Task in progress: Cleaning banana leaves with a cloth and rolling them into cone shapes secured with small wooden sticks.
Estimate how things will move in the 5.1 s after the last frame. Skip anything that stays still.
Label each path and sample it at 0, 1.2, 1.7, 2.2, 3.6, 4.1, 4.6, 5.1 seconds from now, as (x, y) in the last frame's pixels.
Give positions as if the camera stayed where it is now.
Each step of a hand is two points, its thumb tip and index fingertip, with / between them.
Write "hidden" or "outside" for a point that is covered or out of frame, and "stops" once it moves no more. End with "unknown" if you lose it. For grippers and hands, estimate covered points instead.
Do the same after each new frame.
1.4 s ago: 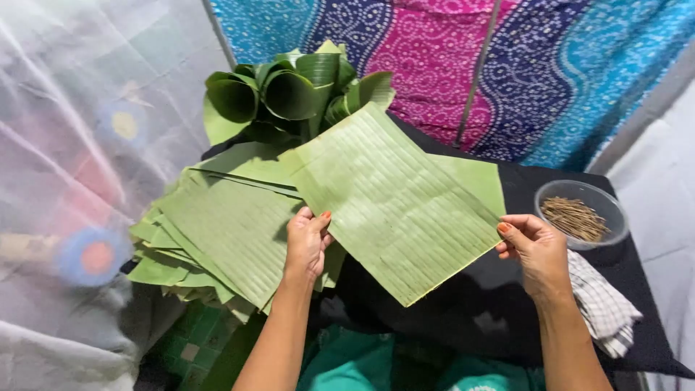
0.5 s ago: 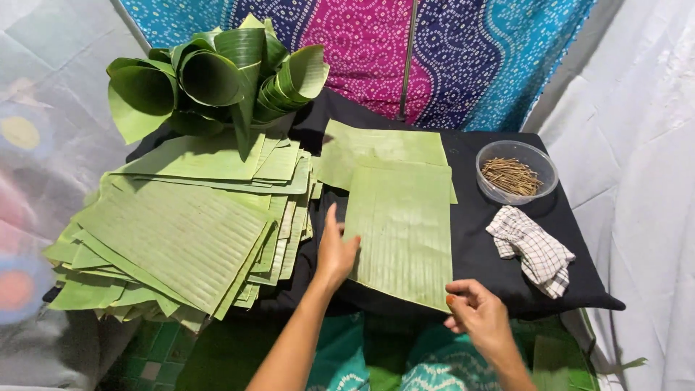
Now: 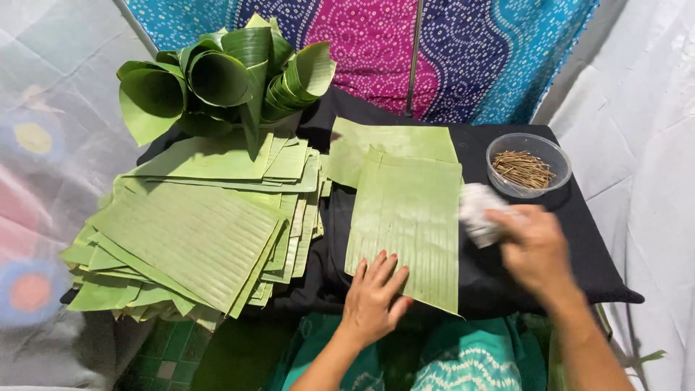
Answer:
banana leaf piece: (406, 228) (409, 234) (409, 173) (401, 205) (410, 205) (415, 199) (443, 175) (420, 227)
white checkered cloth: (484, 214) (415, 195) (513, 145) (447, 191) (480, 220) (534, 228) (538, 228) (554, 234)
left hand: (408, 300)/(405, 267) (406, 293)/(409, 267) (353, 225)/(361, 213) (353, 239)/(329, 217) (402, 256)/(373, 226) (420, 252)/(413, 216) (384, 193)/(398, 162) (383, 198)/(373, 191)
right hand: (512, 243)/(489, 215) (394, 210)/(385, 194) (517, 191)/(506, 140) (432, 198)/(423, 184) (487, 227)/(468, 214) (525, 237)/(508, 212) (526, 234)/(514, 219) (517, 224)/(506, 201)

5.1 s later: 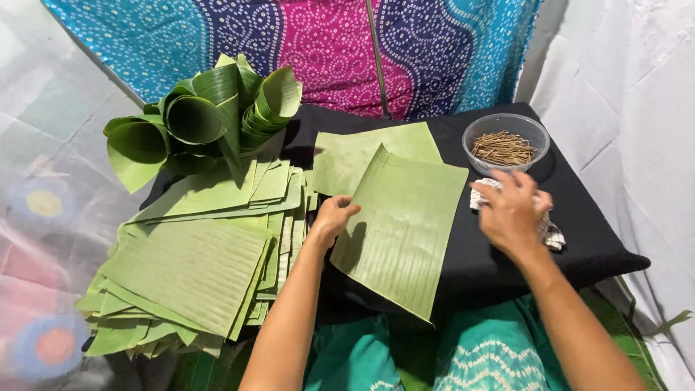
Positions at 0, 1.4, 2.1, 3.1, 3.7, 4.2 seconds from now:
banana leaf piece: (402, 228) (407, 222) (402, 223) (395, 224) (391, 224) (397, 215)
left hand: (360, 207)/(352, 202) (354, 199)/(374, 198) (349, 202)/(371, 199) (346, 207)/(352, 199) (347, 213)/(334, 185) (332, 197)/(344, 183)
right hand: (490, 209)/(475, 189) (445, 194)/(433, 203) (436, 199)/(427, 207) (413, 211)/(413, 222) (413, 216)/(408, 217) (404, 220)/(401, 217)

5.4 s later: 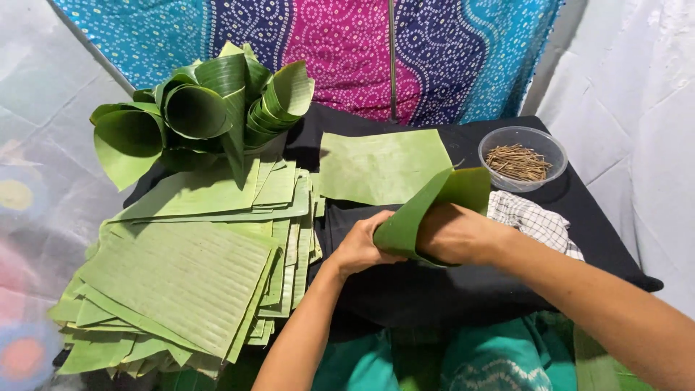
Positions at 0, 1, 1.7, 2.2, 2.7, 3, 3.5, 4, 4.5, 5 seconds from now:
banana leaf piece: (424, 212) (412, 201) (405, 202) (410, 169) (418, 171) (416, 169) (417, 182) (399, 276) (448, 231) (418, 189)
left hand: (404, 263)/(406, 225) (399, 281)/(393, 262) (396, 286)/(382, 276) (387, 224)/(377, 216) (390, 237)/(383, 217) (397, 243)/(393, 221) (401, 245)/(396, 234) (397, 235)/(395, 232) (414, 305)/(397, 299) (408, 252)/(399, 238)
right hand: (429, 238)/(437, 248) (424, 151)/(407, 141) (421, 150)/(401, 136) (386, 189)/(414, 156) (392, 182)/(416, 158) (395, 190)/(408, 165) (436, 193)/(424, 156) (411, 286)/(411, 214) (442, 208)/(415, 195) (497, 154)/(466, 141)

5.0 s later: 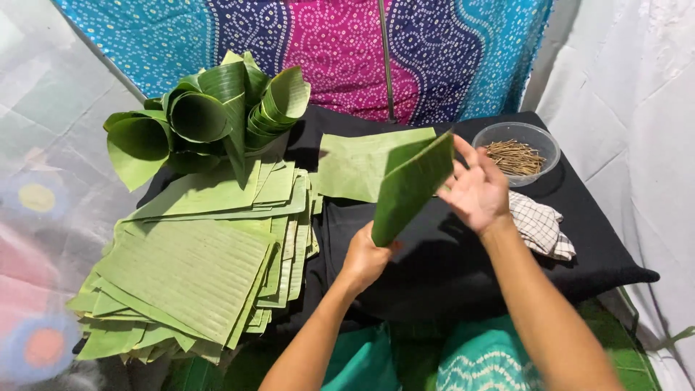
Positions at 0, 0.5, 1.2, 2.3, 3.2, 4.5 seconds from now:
banana leaf piece: (410, 185) (431, 185) (371, 203) (397, 201) (409, 221) (398, 200)
left hand: (401, 245)/(393, 232) (425, 266)/(410, 219) (394, 221)/(383, 211) (407, 209)/(390, 204) (423, 227)/(408, 220) (415, 206)/(408, 205)
right hand: (482, 147)/(454, 136) (409, 213)/(409, 196) (391, 250)/(392, 220) (407, 208)/(414, 215) (499, 159)/(480, 190) (484, 162)/(483, 162)

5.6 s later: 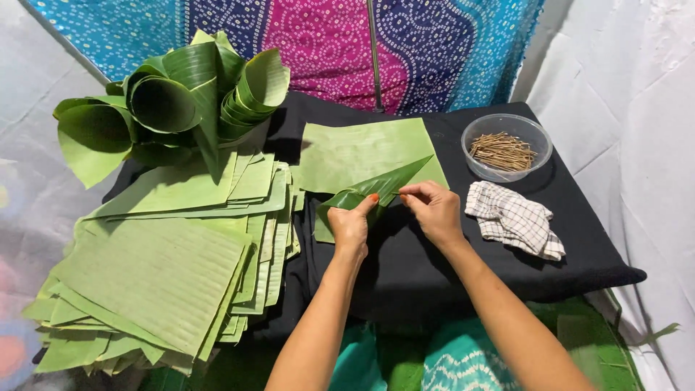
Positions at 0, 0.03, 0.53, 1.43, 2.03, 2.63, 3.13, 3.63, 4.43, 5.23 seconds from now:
banana leaf piece: (369, 192) (368, 193) (365, 200) (369, 214) (370, 219) (361, 218) (355, 214) (323, 226) (243, 172) (251, 94)
small wooden stick: (395, 194) (394, 195) (393, 207) (385, 219) (385, 222) hidden hidden hidden hidden hidden
left hand: (377, 199)/(365, 195) (378, 199)/(365, 194) (380, 210)/(368, 208) (380, 221)/(365, 213) (385, 224)/(369, 213) (376, 223)/(368, 205) (308, 204)/(315, 190) (274, 202)/(294, 191) (177, 138)/(201, 127) (209, 44)/(227, 50)
right hand: (404, 198)/(401, 191) (404, 200)/(399, 192) (403, 203)/(397, 210) (392, 222)/(389, 216) (389, 223)/(390, 215) (420, 241)/(406, 218) (371, 266)/(379, 244) (363, 278)/(354, 237) (283, 209)/(279, 174) (257, 114)/(273, 85)

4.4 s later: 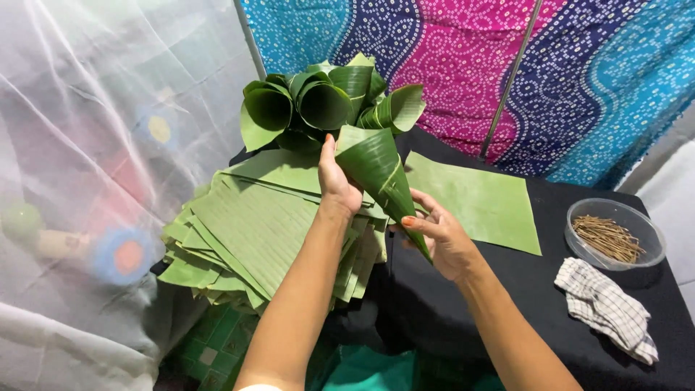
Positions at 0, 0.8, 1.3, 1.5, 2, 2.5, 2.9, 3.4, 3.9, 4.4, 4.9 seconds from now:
banana leaf piece: (380, 179) (394, 115) (382, 70) (383, 76) (384, 76) (373, 83) stops
banana leaf piece: (255, 234) (255, 234) (255, 234) (255, 234) (255, 234) (255, 234) (255, 234) (267, 238) (277, 228) stops
left hand: (328, 134)/(347, 131) (369, 65)/(378, 73) (384, 93)/(371, 59) (377, 106)/(378, 75) (378, 117)/(383, 81) (347, 176)/(350, 144) (256, 244)/(239, 223) (258, 281)/(223, 258) (271, 282)/(253, 261) (272, 286)/(260, 263) (267, 287)/(253, 263)
right hand: (404, 222)/(402, 190) (398, 134)/(414, 113) (372, 101)/(399, 82) (379, 111)/(388, 88) (397, 124)/(399, 97) (360, 179)/(356, 166) (328, 223)/(322, 210) (328, 240)/(319, 199) (349, 206)/(338, 192) (328, 234)/(343, 199) (337, 227)/(345, 219)

